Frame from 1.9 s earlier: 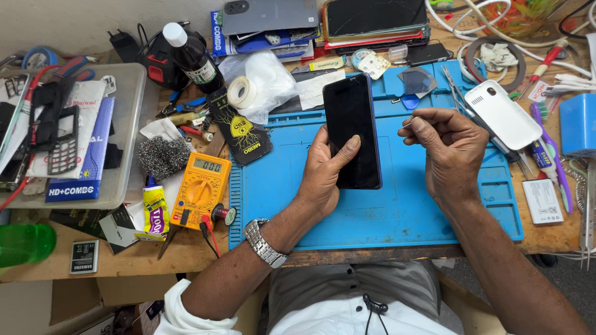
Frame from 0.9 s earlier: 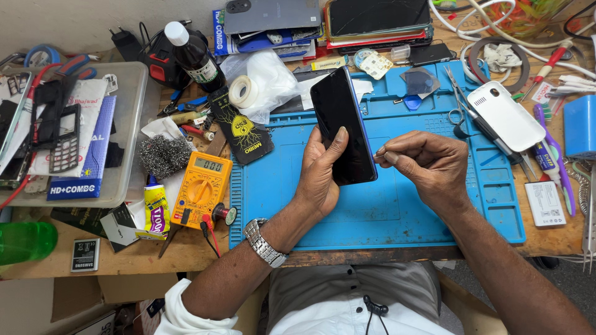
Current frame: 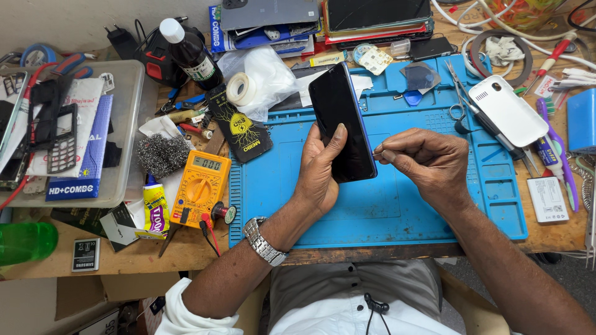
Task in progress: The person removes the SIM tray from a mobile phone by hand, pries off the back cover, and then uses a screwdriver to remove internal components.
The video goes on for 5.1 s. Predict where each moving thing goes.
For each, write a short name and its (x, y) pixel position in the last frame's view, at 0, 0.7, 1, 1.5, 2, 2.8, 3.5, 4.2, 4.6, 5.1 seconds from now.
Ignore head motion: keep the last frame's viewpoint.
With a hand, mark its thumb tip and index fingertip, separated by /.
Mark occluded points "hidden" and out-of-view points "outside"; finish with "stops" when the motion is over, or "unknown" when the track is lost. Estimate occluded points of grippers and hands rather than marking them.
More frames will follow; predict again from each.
smartphone body with black screen: (343, 122) (335, 118) (329, 112) (337, 116) (341, 116) (329, 115) (333, 120) (341, 123) stops
metal SIM ejector pin: (377, 153) (375, 149) (373, 145) (374, 153) hidden hidden (405, 145) stops
SIM tray: hidden hidden hidden hidden (375, 146) (386, 138) (385, 144) (385, 144) (385, 144) hidden
left hand: (341, 128)/(341, 113) (342, 129)/(329, 109) (338, 125)/(324, 102) (340, 125)/(334, 106) (345, 126)/(334, 104) (339, 121)/(329, 101) (346, 128)/(338, 107) (359, 136)/(340, 106) stops
right hand: (389, 155)/(389, 151) (380, 153)/(378, 148) (386, 146)/(382, 142) (380, 158)/(377, 148) (382, 154)/(378, 148) (393, 145)/(388, 137) (356, 182)/(351, 151) (363, 181)/(356, 155) (366, 175)/(361, 146) (368, 169)/(362, 141)

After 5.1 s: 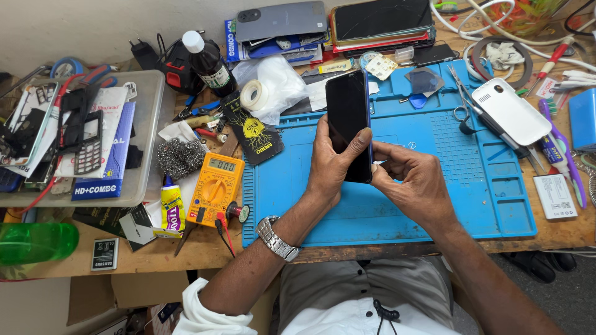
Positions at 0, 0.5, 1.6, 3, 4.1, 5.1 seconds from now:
smartphone body with black screen: (350, 126) (365, 135) (393, 157) (393, 160) (390, 176) (386, 172)
left hand: (366, 135)/(347, 114) (356, 124)/(363, 118) (405, 195)/(386, 133) (388, 150)/(355, 114) (388, 180)/(367, 147) (385, 179)/(358, 124)
right hand: (375, 169)/(368, 143) (385, 120)/(384, 97) (437, 162)/(430, 147) (462, 155)/(449, 137) (442, 198)/(424, 175) (376, 162)/(370, 148)

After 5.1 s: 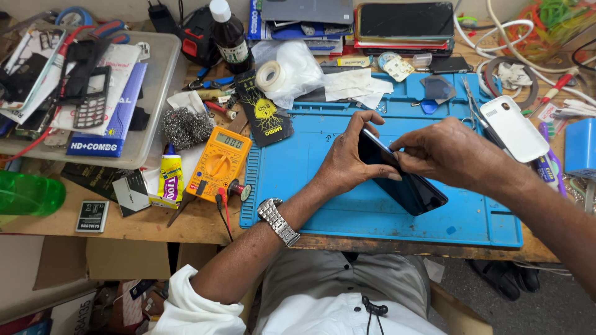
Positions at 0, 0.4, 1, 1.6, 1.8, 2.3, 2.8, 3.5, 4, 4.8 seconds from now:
smartphone body with black screen: (402, 172) (403, 171) (401, 172) (401, 172) (401, 172) (402, 175) (386, 155) (414, 168) (408, 170) (360, 156)
left hand: (399, 180)/(381, 122) (401, 179)/(383, 121) (399, 179)/(382, 122) (399, 180)/(381, 123) (397, 179)/(380, 121) (401, 176)/(363, 89) (424, 168)/(371, 94) (432, 205)/(415, 127) (430, 207)/(416, 126) (360, 150)/(351, 76)
right hand: (396, 161)/(389, 147) (390, 160)/(391, 146) (391, 152)/(399, 148) (387, 149)/(393, 150) (385, 148)/(394, 147) (378, 133)/(368, 121) (418, 124)/(414, 103) (459, 185)/(444, 157) (426, 180)/(413, 147) (383, 222)/(390, 171)

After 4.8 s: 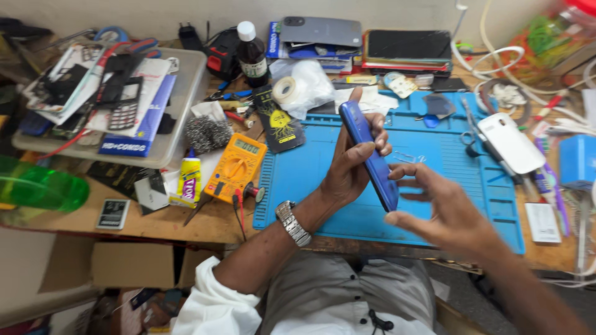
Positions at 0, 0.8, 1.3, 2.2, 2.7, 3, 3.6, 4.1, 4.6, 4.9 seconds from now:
smartphone body with black screen: (367, 156) (366, 159) (380, 152) (381, 155) (385, 157) (386, 158) (389, 162) (387, 162) (391, 160) (375, 152)
blue phone back cover: (371, 155) (366, 159) (382, 151) (390, 154) (394, 156) (394, 156) (401, 161) (401, 163) (405, 162) (388, 151)
left hand: (367, 148)/(358, 90) (327, 127)/(376, 121) (372, 142)/(359, 115) (399, 160)/(366, 105) (403, 174)/(368, 109) (401, 178)/(370, 108) (408, 181)/(373, 108) (404, 186)/(377, 108) (398, 187)/(386, 105) (385, 168)/(359, 107)
right hand: (388, 216)/(393, 172) (363, 210)/(378, 177) (390, 201)/(394, 170) (399, 207)/(399, 171) (403, 204)/(403, 168) (403, 206)/(404, 161) (407, 129)/(402, 107) (410, 126)/(405, 110) (420, 122)/(412, 111) (404, 147)/(406, 115)

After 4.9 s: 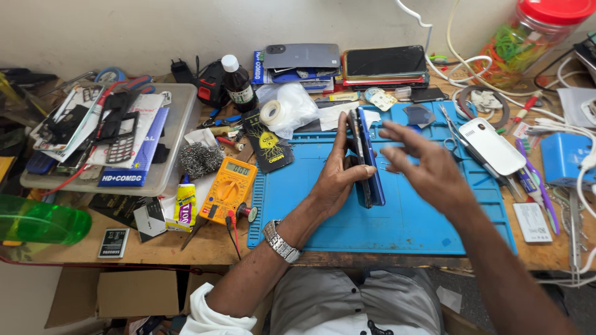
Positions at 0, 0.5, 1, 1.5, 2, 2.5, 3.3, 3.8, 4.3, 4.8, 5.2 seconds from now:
smartphone body with black screen: (359, 158) (343, 163) (337, 181) (331, 194) (333, 196) (358, 179) (366, 195) (365, 201) (362, 200) (368, 198) (362, 192)
blue phone back cover: (372, 156) (356, 158) (352, 167) (346, 184) (352, 185) (347, 199) (323, 214) (328, 215) (329, 214) (324, 214) (320, 218)
left hand: (368, 173)/(342, 116) (346, 154)/(349, 127) (312, 159)/(343, 152) (302, 174)/(337, 169) (312, 178)/(337, 167) (312, 179)/(349, 163) (338, 179)/(356, 160) (348, 183)/(361, 171) (344, 183)/(357, 172) (334, 182)/(357, 167) (330, 184)/(336, 153)
right hand: (385, 152)/(386, 121) (359, 192)/(361, 159) (367, 197)/(368, 169) (360, 216)/(370, 177) (353, 227)/(376, 184) (351, 243)/(363, 213) (340, 270)/(334, 242) (366, 183)/(344, 151) (366, 188)/(347, 152) (382, 176)/(373, 135) (372, 229)/(391, 186)

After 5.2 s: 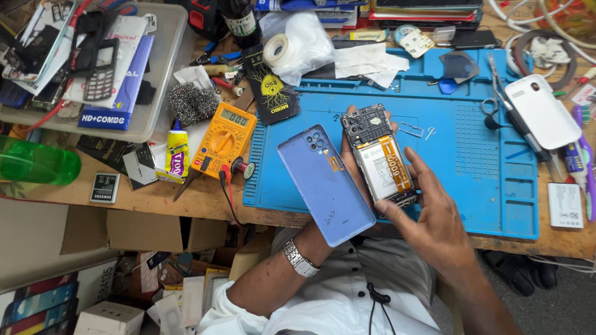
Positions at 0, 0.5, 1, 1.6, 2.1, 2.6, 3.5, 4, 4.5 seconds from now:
smartphone body with black screen: (379, 158) (436, 141) (487, 144) (544, 143) (556, 148) (560, 147) (561, 144) (559, 143) (564, 150)
blue phone back cover: (326, 185) (307, 184) (346, 165) (430, 143) (442, 168) (442, 168) (442, 168) (442, 168) (455, 148)
SIM tray: (412, 129) (412, 129) (412, 129) (412, 129) (412, 129) (412, 129) (422, 128) (418, 146) hidden
left hand: (342, 147)/(353, 109) (304, 156)/(316, 121) (320, 131)/(348, 121) (456, 118)/(459, 107) (377, 122)/(371, 115) (396, 145)/(401, 140) (432, 129)/(441, 122) (435, 141)/(440, 127) (435, 174)/(449, 132)
right hand: (386, 201)/(415, 152) (473, 165)/(498, 130) (515, 175)/(555, 151) (560, 187)/outside (568, 188)/outside (575, 188)/outside (582, 184)/outside (585, 184)/outside (586, 188)/outside

